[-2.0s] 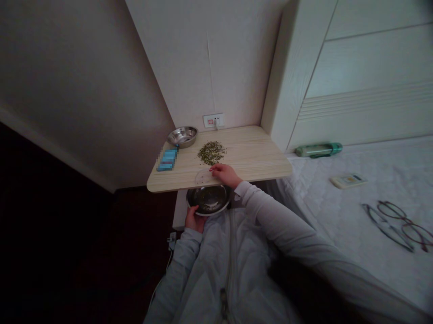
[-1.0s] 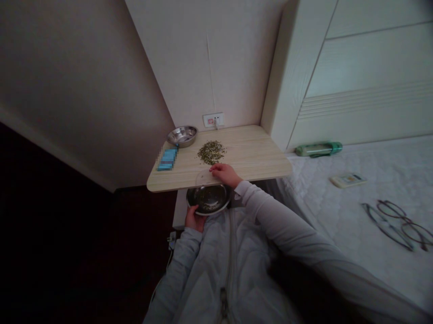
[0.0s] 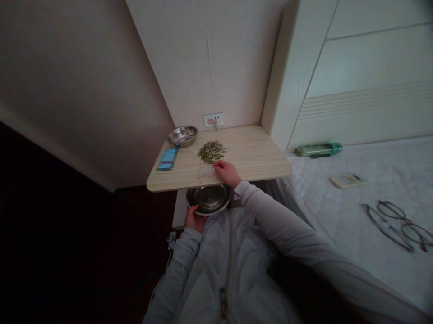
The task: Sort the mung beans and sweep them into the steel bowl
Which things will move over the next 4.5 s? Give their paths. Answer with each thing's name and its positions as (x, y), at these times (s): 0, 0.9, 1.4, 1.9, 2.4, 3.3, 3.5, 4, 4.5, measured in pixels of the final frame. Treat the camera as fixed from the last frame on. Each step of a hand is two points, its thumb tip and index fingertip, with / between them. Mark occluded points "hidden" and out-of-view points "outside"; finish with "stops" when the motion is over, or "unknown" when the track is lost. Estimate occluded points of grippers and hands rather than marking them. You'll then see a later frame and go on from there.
clear plastic protractor: (206, 171) (206, 170) (206, 173) (204, 175) (205, 175) (204, 176) (205, 176) (203, 174) (227, 167)
right hand: (216, 168)/(213, 168) (215, 169)/(212, 167) (215, 169)/(212, 170) (213, 171)/(210, 171) (213, 171)/(210, 172) (213, 172)/(210, 172) (212, 172)/(210, 172) (211, 173)/(212, 173) (236, 166)/(237, 167)

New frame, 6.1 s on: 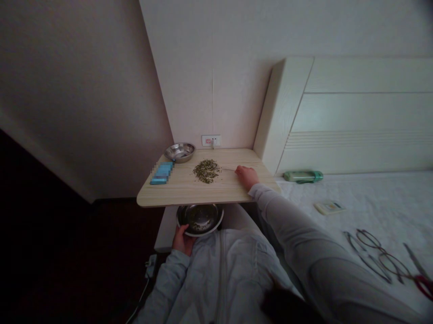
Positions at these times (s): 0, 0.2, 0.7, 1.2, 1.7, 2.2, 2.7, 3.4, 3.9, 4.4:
steel bowl with some mung beans: (200, 218) (200, 217) (200, 217) (202, 217) (206, 219) (220, 218) (215, 218) (210, 217) stops
clear plastic protractor: (229, 172) (228, 171) (224, 176) (218, 185) (224, 182) (236, 186) (225, 195) (218, 180) (215, 183) (215, 186)
left hand: (189, 225)/(187, 215) (190, 225)/(187, 215) (189, 225)/(186, 216) (191, 225)/(188, 215) (194, 225)/(193, 219) (206, 222)/(206, 218) (202, 223)/(202, 219) (198, 225)/(199, 215) stops
right hand: (236, 172)/(238, 172) (235, 171)/(236, 172) (229, 176)/(231, 177) (226, 186)/(227, 187) (232, 184)/(233, 184) (244, 186)/(245, 188) (234, 193)/(234, 195) (224, 176)/(223, 178) (223, 179)/(221, 180) (222, 181)/(221, 183)

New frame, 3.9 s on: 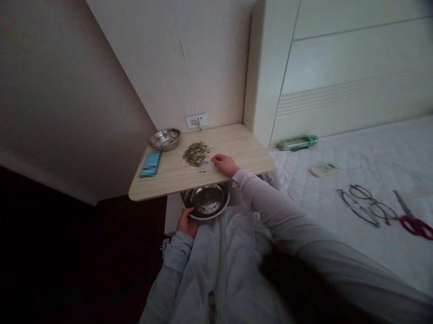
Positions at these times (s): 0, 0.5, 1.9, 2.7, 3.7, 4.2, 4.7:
steel bowl with some mung beans: (206, 199) (206, 200) (211, 207) (212, 211) (212, 208) stops
right hand: (213, 160)/(212, 162) (213, 163)/(212, 164) (221, 175)/(213, 170) (211, 172)/(204, 169) (221, 164)/(219, 163) (220, 165)/(219, 164) (214, 164)/(212, 164)

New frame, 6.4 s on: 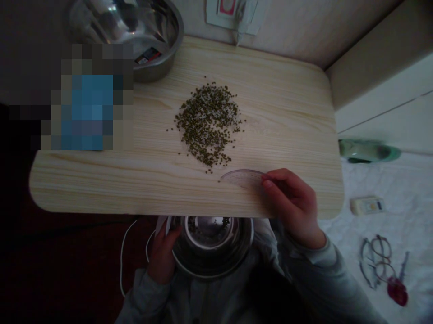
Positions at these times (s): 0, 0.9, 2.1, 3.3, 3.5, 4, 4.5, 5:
clear plastic protractor: (244, 177) (237, 190) (240, 185) (235, 169) (232, 167) (227, 172) (226, 175) (230, 177)
left hand: (178, 237)/(175, 227) (182, 229)/(181, 225) (181, 227)/(185, 218) (179, 232)/(182, 223) (178, 232)/(181, 223) (177, 228)/(181, 219) (180, 226)/(186, 224) (179, 225)/(185, 223)
right hand: (268, 186)/(264, 182) (261, 194)/(256, 190) (263, 187)/(258, 184) (257, 181)/(254, 175) (253, 179)/(251, 173) (249, 182)/(245, 177) (248, 185)/(244, 180) (251, 184)/(249, 181)

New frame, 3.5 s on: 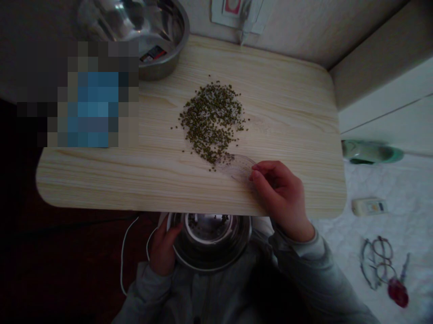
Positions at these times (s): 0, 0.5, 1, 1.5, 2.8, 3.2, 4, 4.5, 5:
steel bowl with some mung beans: (209, 236) (209, 235) (209, 234) (209, 234) (201, 231) (198, 230) (193, 228) stops
clear plastic protractor: (235, 166) (230, 171) (229, 173) (232, 175) (227, 182) (219, 182) (206, 177) (205, 179) (194, 208)
left hand: (179, 230)/(183, 220) (179, 226)/(182, 217) (182, 224)/(187, 222) (181, 223)/(187, 220) (174, 221)/(179, 222) (169, 220)/(174, 216) (162, 216)/(169, 210) (163, 219)/(169, 216) (164, 223)/(168, 218)
right hand: (256, 177)/(253, 171) (252, 180)/(248, 175) (250, 183)/(246, 178) (254, 182)/(252, 180) (249, 193)/(246, 188) (242, 194)/(239, 188) (229, 185)/(224, 179) (228, 187)/(224, 182) (218, 213)/(211, 208)

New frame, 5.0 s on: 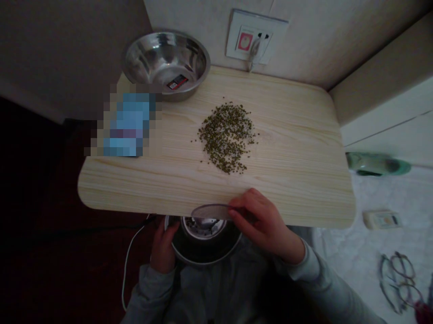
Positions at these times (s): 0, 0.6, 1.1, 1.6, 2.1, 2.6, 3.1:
clear plastic protractor: (212, 212) (202, 182) (211, 184) (224, 191) (227, 193) (232, 195) (243, 196)
right hand: (234, 218)/(227, 213) (208, 203)/(199, 194) (211, 204)/(208, 194) (224, 211)/(221, 202) (228, 213)/(225, 204) (234, 218)/(229, 210) (248, 216)/(242, 209)

